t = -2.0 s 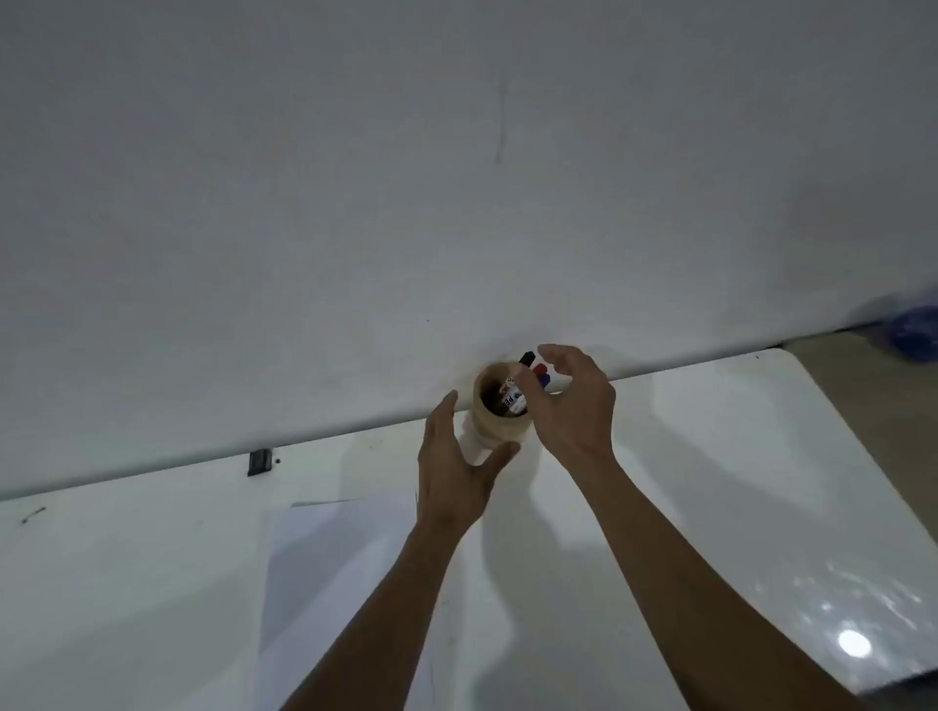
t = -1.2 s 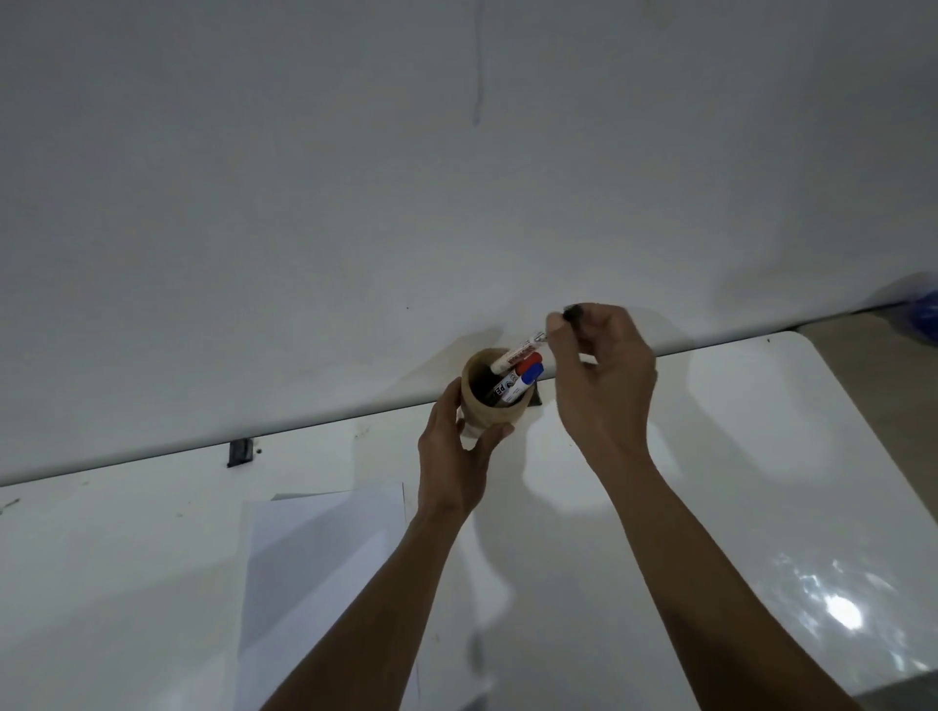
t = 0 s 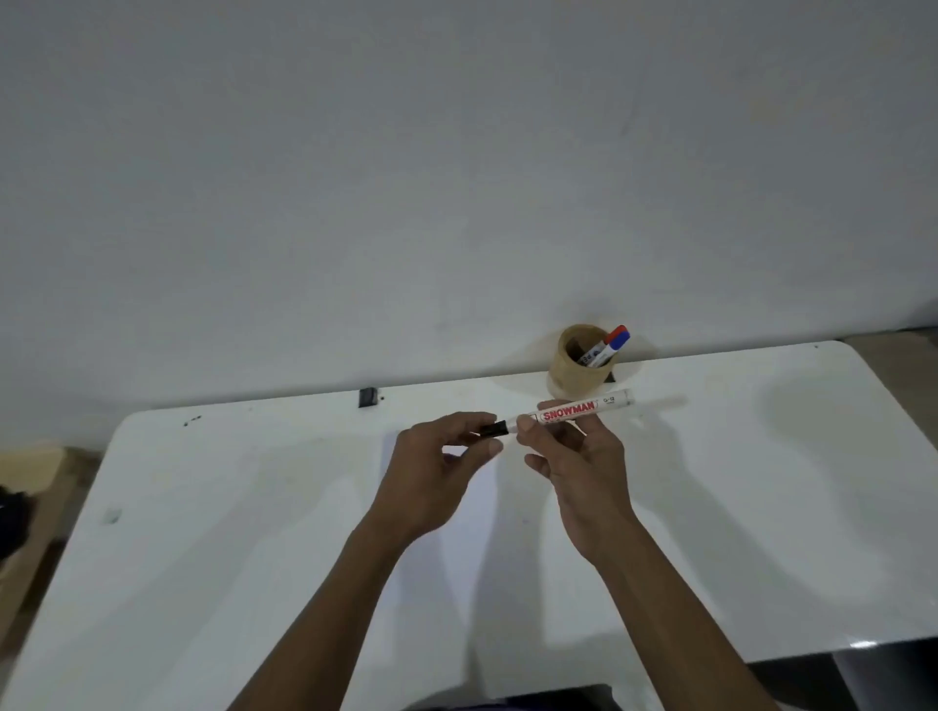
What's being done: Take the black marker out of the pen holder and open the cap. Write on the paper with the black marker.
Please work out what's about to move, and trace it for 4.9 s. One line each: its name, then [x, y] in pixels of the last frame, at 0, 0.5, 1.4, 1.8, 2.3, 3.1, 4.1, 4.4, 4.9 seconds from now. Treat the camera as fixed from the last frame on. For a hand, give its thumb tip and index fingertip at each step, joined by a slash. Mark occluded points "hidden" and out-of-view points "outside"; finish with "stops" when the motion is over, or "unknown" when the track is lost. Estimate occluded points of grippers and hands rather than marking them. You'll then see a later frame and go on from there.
white marker with black tip: [566, 412] [447, 475] [444, 444] [460, 425] [453, 438] [421, 433] [412, 427] [413, 427] [436, 425]
black marker cap: [492, 430] [374, 499] [320, 445] [339, 434] stops
left hand: [493, 438]/[495, 418] [378, 502]/[384, 506] [316, 453]/[322, 451] [332, 445]/[321, 423] [387, 499]/[378, 467] [377, 503]/[375, 478] [380, 502]/[374, 476] [380, 502]/[373, 475] [367, 483]/[362, 466]
right hand: [522, 420]/[533, 410] [420, 472]/[412, 481] [421, 441]/[419, 445] [441, 421]/[439, 424] [414, 439]/[431, 434] [380, 440]/[400, 441] [377, 441]/[402, 444] [377, 443]/[401, 444] [398, 432]/[408, 425]

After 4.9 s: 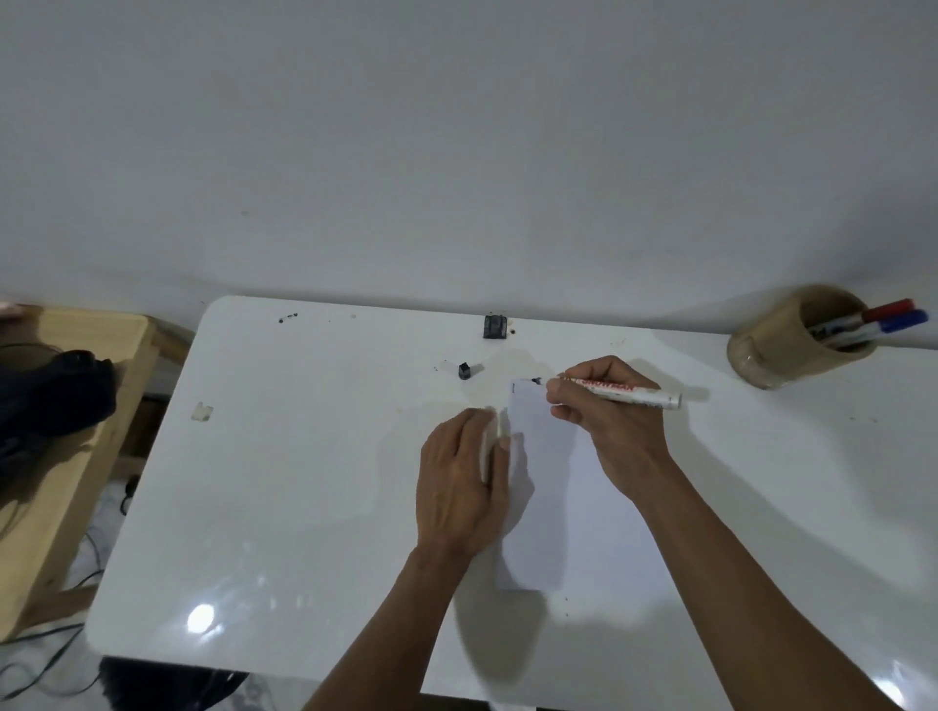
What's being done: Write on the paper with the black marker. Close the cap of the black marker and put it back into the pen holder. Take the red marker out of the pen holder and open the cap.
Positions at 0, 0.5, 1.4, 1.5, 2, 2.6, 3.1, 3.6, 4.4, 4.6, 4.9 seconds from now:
white marker with black tip: [608, 391] [622, 408] [623, 475] [638, 485] [748, 482] outside outside [832, 316] [840, 322] stops
black marker cap: [465, 371] [457, 375] [492, 426] [507, 438] [640, 425] outside outside [872, 298] [895, 303] stops
red permanent marker: [840, 324] [840, 324] [840, 324] [840, 324] [840, 324] [840, 324] [840, 324] [885, 314] outside outside outside
red marker cap: [888, 309] [888, 309] [888, 309] [888, 309] [888, 309] [888, 309] [888, 309] [888, 309] outside outside outside
left hand: [499, 440]/[489, 415] [462, 376]/[464, 373] [480, 420]/[513, 430] [495, 431]/[527, 445] [614, 409]/[636, 408] [868, 326]/[856, 292] [853, 382]/[785, 305] [853, 371]/[843, 307] [852, 373]/[813, 309] [853, 372]/[817, 309] [852, 375]/[826, 309]
right hand: [550, 388]/[570, 384] [565, 405]/[586, 396] [530, 436]/[551, 452] [544, 447]/[559, 456] [777, 475]/[768, 492] outside outside [851, 306]/[862, 302] outside outside outside

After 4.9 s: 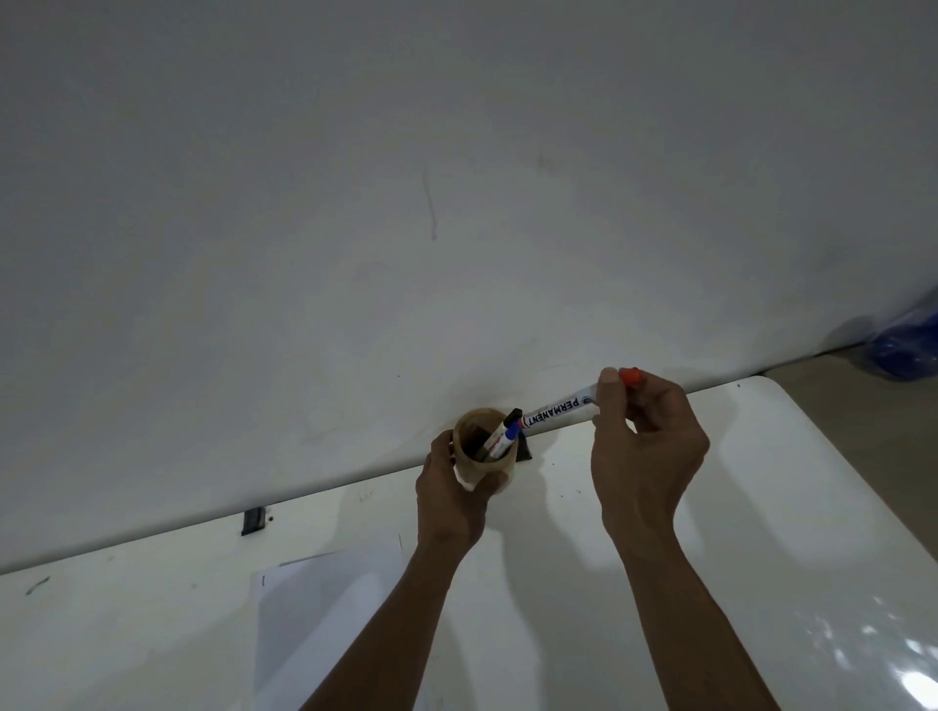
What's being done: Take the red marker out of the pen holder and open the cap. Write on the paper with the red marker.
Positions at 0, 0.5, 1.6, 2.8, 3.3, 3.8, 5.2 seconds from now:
red permanent marker: [569, 406] [516, 539] [207, 697] [321, 618] [335, 585] [315, 572] [318, 558]
red marker cap: [629, 378] [500, 452] outside [215, 612] [226, 588] stops
left hand: [505, 478]/[471, 432] [448, 479]/[436, 462] outside [218, 613]/[222, 605] [212, 596]/[197, 578] [268, 664]/[265, 623] [266, 659]/[257, 621]
right hand: [615, 372]/[621, 375] [494, 453]/[505, 455] outside/[173, 701] [274, 624]/[295, 619] [295, 585]/[297, 581] [273, 587]/[276, 580] [280, 576]/[298, 577]

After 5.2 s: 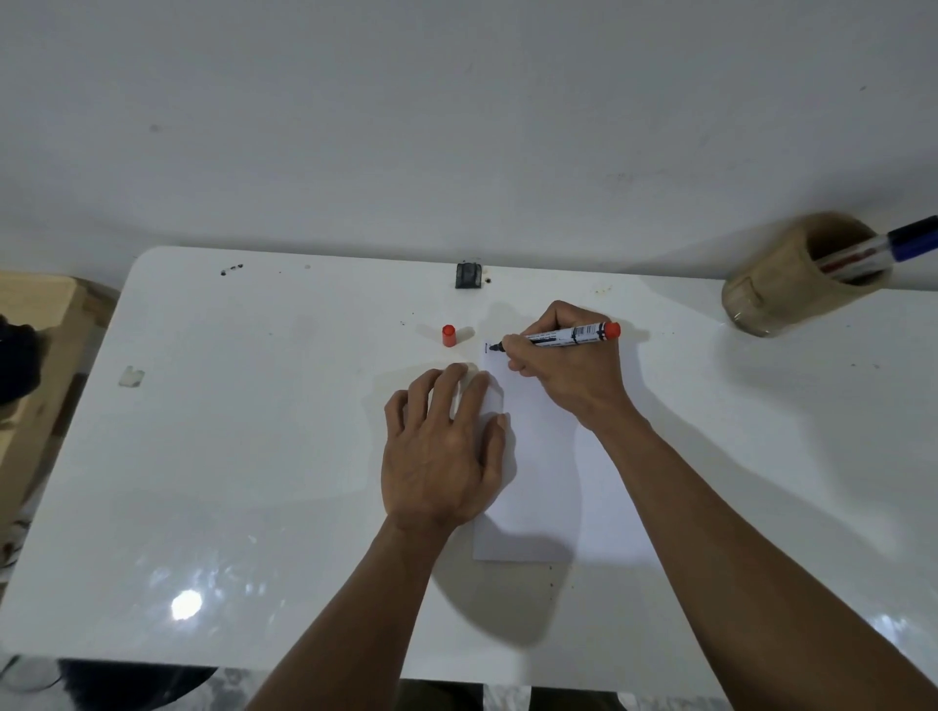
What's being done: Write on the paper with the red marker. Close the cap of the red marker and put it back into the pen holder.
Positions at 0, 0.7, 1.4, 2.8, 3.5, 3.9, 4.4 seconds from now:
red permanent marker: [558, 337] [560, 334] [646, 379] [730, 439] [796, 456] outside [928, 207]
red marker cap: [448, 334] [448, 334] [451, 333] [556, 350] [867, 344] outside outside
left hand: [490, 418]/[472, 380] [492, 418]/[474, 379] [457, 332]/[451, 312] [533, 338]/[541, 308] [895, 332]/[896, 292] [879, 324]/[815, 250] [885, 308]/[880, 242]
right hand: [511, 342]/[530, 350] [508, 339]/[529, 346] [576, 373]/[596, 364] [628, 397]/[634, 378] [801, 405]/[840, 354] outside outside

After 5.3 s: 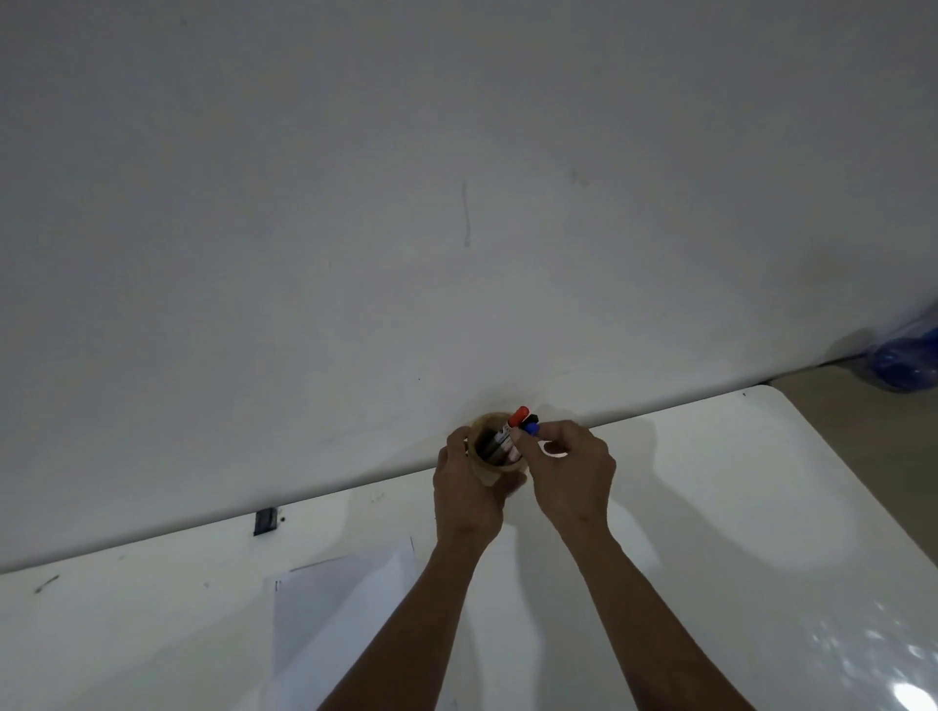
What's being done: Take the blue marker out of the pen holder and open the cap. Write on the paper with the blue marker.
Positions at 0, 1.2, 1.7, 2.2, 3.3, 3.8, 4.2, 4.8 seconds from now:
white marker with blue tip: [516, 450] [286, 653] [244, 677] [273, 670] [371, 597] [350, 579] [334, 560] [338, 557]
blue marker cap: [532, 430] [226, 631] outside outside [235, 585] stops
left hand: [514, 479]/[487, 439] [205, 627]/[233, 621] outside outside [234, 597]/[234, 575] [269, 667]/[269, 627] stops
right hand: [519, 433]/[532, 437] [261, 694]/[283, 648] [177, 705]/[201, 685] [234, 683]/[232, 684] [319, 610]/[326, 603] [300, 603]/[309, 590] [293, 578]/[301, 579] [298, 574]/[314, 579]

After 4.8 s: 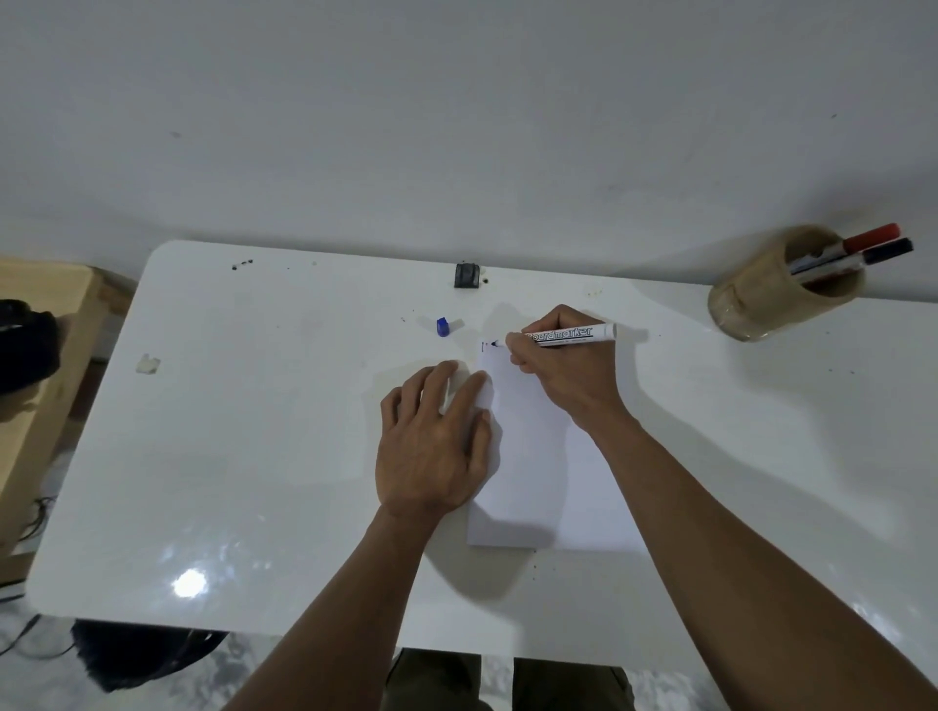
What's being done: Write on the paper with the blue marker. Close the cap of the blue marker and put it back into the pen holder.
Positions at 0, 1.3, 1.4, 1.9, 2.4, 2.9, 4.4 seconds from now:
white marker with blue tip: [557, 337] [592, 335] [606, 340] [635, 373] [617, 361] [606, 462] outside
blue marker cap: [443, 327] [443, 327] [443, 327] [442, 324] [450, 325] [462, 412] outside
left hand: [475, 415]/[468, 378] [476, 415]/[471, 378] [476, 415]/[472, 377] [443, 326]/[434, 299] [438, 328]/[460, 338] [447, 406]/[486, 420] [873, 318]/[839, 263]
right hand: [514, 339]/[533, 348] [539, 330]/[556, 334] [550, 332]/[568, 336] [569, 365]/[589, 361] [548, 344]/[563, 349] [505, 425]/[527, 435] outside

